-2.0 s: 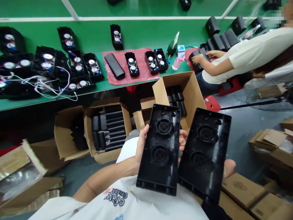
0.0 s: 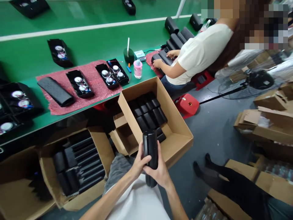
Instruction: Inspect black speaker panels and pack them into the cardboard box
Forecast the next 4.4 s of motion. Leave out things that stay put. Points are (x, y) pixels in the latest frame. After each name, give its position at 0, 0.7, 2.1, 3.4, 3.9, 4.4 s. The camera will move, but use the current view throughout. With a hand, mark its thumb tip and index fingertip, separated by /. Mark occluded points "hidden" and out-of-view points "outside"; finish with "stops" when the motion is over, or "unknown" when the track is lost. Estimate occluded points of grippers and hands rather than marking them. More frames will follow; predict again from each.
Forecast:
black speaker panel: (146, 158) (163, 117) (159, 113) hidden hidden hidden
black speaker panel: (153, 158) (165, 117) (161, 112) hidden hidden hidden
black speaker panel: hidden hidden hidden hidden (62, 161) (68, 155)
right hand: (146, 166)/(158, 141) (163, 123)/(169, 116) (161, 117)/(163, 113) (136, 147)/(139, 142) (104, 165)/(109, 164) (106, 162)/(113, 162)

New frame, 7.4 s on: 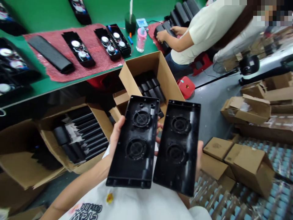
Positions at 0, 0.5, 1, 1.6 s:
black speaker panel: hidden (135, 133) (150, 124) (169, 121)
black speaker panel: hidden (179, 143) (174, 131) (170, 123)

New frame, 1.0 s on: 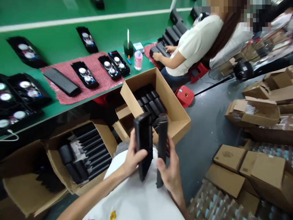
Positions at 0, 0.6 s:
black speaker panel: (144, 145) (164, 137)
black speaker panel: (171, 148) (169, 137)
left hand: (143, 147)/(144, 127) (167, 132)/(160, 123)

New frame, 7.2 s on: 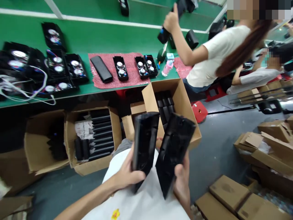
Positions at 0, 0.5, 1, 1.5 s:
black speaker panel: (145, 150) (148, 142) (177, 133) (183, 119)
black speaker panel: hidden (158, 143) (183, 137) (185, 122)
left hand: (141, 172)/(150, 140) (154, 165)/(148, 130) (180, 137)/(174, 129) (189, 124)/(184, 115)

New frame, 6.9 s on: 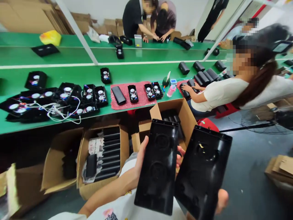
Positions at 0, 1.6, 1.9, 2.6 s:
black speaker panel: (158, 165) (160, 155) (159, 157) (161, 149)
left hand: (149, 135)/(179, 148) (155, 131)/(177, 143) (152, 132)/(177, 143) (164, 145)/(163, 133)

